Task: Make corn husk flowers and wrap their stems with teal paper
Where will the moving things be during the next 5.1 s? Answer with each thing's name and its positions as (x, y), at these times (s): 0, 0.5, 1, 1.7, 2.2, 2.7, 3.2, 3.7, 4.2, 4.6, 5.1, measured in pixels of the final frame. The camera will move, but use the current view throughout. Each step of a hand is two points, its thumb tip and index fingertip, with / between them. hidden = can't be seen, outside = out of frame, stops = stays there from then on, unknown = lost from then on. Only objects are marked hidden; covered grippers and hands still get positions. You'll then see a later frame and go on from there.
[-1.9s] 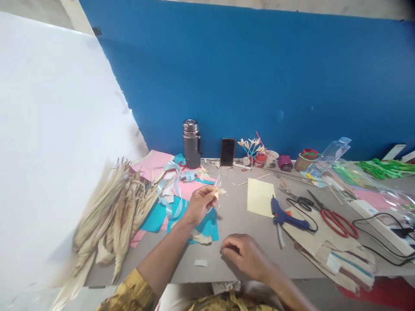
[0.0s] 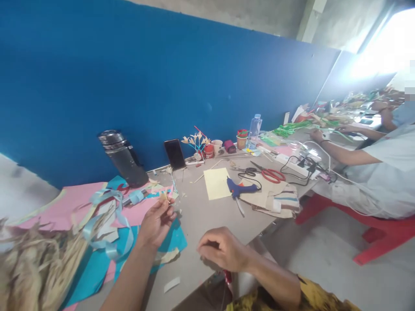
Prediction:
corn husk flower: (165, 199) (153, 196) (141, 194) (137, 194) (135, 196) (136, 193) (138, 195) (142, 193) (142, 193) (144, 193) (146, 192)
left hand: (171, 201)/(168, 202) (160, 199)/(159, 201) (144, 198)/(142, 203) (143, 199)/(140, 204) (139, 197)/(137, 202) (140, 197)/(138, 200) (142, 200)/(144, 200) (146, 199)/(151, 199) (147, 198)/(150, 198) (149, 199)/(150, 199) (154, 198)/(150, 203)
right hand: (202, 251)/(199, 258) (214, 247)/(214, 257) (227, 216)/(230, 221) (178, 171)/(180, 171) unknown

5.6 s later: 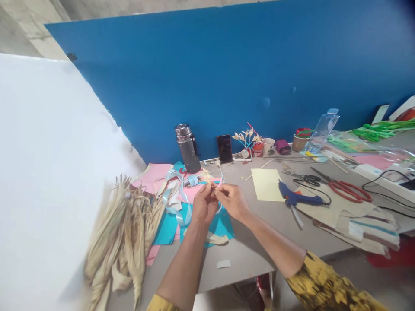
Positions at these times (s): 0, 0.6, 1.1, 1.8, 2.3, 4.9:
corn husk flower: (207, 178) (209, 178) (213, 177) (214, 184) (221, 186) (195, 175)
left hand: (212, 184)/(212, 185) (215, 185)/(213, 190) (219, 187)/(217, 183) (219, 186)/(217, 197) (224, 191)/(221, 184) (206, 183)/(203, 185)
right hand: (217, 193)/(214, 198) (219, 193)/(216, 198) (221, 188)/(218, 194) stops

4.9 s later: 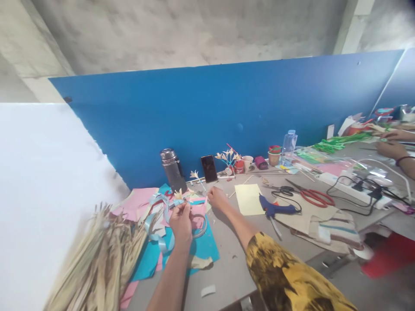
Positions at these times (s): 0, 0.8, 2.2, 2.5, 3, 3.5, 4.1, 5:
corn husk flower: (179, 196) (191, 201) (188, 200) (170, 201) (171, 202) (183, 204) stops
corn husk flower with long stem: hidden (205, 194) (201, 193) (182, 188) (183, 188) (197, 191) (196, 192) (200, 189)
corn husk flower: hidden hidden hidden hidden hidden (207, 181) (211, 189) (215, 190)
left hand: (190, 203)/(187, 206) (200, 206)/(199, 208) (196, 206)/(197, 208) (186, 204)/(186, 206) (184, 205)/(185, 206) (194, 206)/(196, 208) (197, 204)/(198, 208) (200, 205)/(199, 210)

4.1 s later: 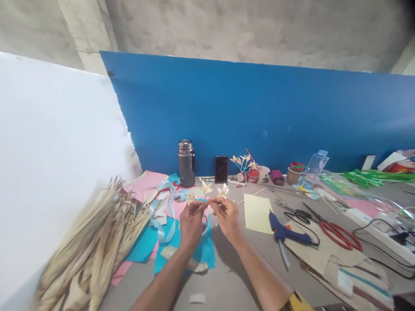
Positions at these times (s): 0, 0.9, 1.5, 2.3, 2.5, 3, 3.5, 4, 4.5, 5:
corn husk flower: (191, 198) (192, 196) (193, 195) (191, 194) (193, 195) (193, 192) (234, 201) stops
corn husk flower with long stem: (206, 189) (210, 188) (208, 184) (205, 185) (208, 186) (208, 180) (223, 201) stops
corn husk flower: (223, 191) (225, 193) (227, 192) (223, 190) (224, 189) (235, 190) (235, 201) (233, 217) (235, 212) (231, 216)
left hand: (205, 203)/(204, 207) (207, 204)/(205, 209) (209, 205)/(205, 209) (207, 203)/(203, 208) (209, 205)/(205, 209) (213, 202)/(208, 203) (218, 206)/(214, 207) (234, 241)/(235, 247) (208, 208)/(210, 209) (205, 199)/(208, 200)
right hand: (212, 203)/(209, 205) (210, 205)/(209, 206) (211, 206)/(211, 207) (210, 206)/(209, 208) (211, 205)/(209, 208) (232, 210)/(228, 213) (235, 218)/(233, 218) (234, 232)/(234, 239) (235, 224)/(235, 232) (234, 229)/(234, 236)

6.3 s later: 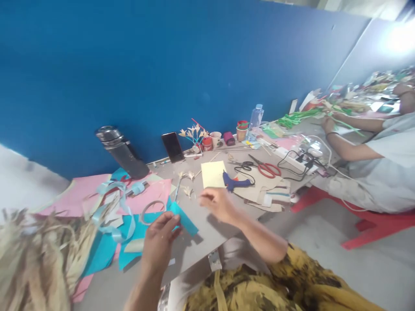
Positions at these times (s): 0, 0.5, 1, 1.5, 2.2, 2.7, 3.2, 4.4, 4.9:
teal paper strip: (182, 218) (186, 219) (181, 223) (180, 215) (169, 217) (170, 219) (173, 219) (177, 227) (193, 248)
black-handled scissors: (244, 165) (244, 165) (242, 166) (233, 194) (194, 245) (193, 248) (191, 243) (188, 244) (193, 239)
left hand: (179, 216)/(174, 220) (186, 215)/(177, 219) (175, 218)/(169, 223) (169, 212)/(167, 220) (159, 216)/(156, 228) (159, 217)/(155, 229) (163, 216)/(159, 228) (169, 224)/(164, 235) (178, 240)/(180, 243)
right hand: (204, 194)/(203, 199) (257, 167)/(257, 168) (246, 153)/(250, 160) (232, 191)/(228, 195) (190, 260)/(199, 258) (186, 264)/(199, 265) (185, 253)/(196, 259) (177, 253)/(196, 257) (191, 238)/(194, 257)

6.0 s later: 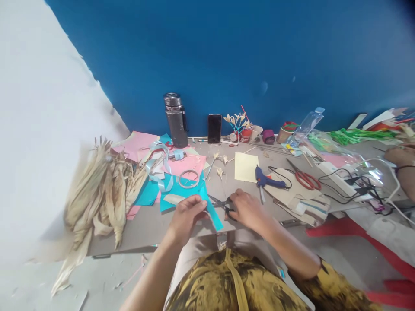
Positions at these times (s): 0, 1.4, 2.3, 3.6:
teal paper strip: (212, 210) (242, 195) (260, 179) (251, 179)
blue hot glue gun: (266, 181) (266, 181) (284, 166) (274, 176)
left hand: (209, 201)/(203, 208) (244, 187)/(238, 192) (257, 182)/(256, 181) (251, 173)/(250, 176)
right hand: (231, 212)/(233, 205) (250, 184)/(245, 187) (283, 171)/(280, 168) (274, 182)/(274, 188)

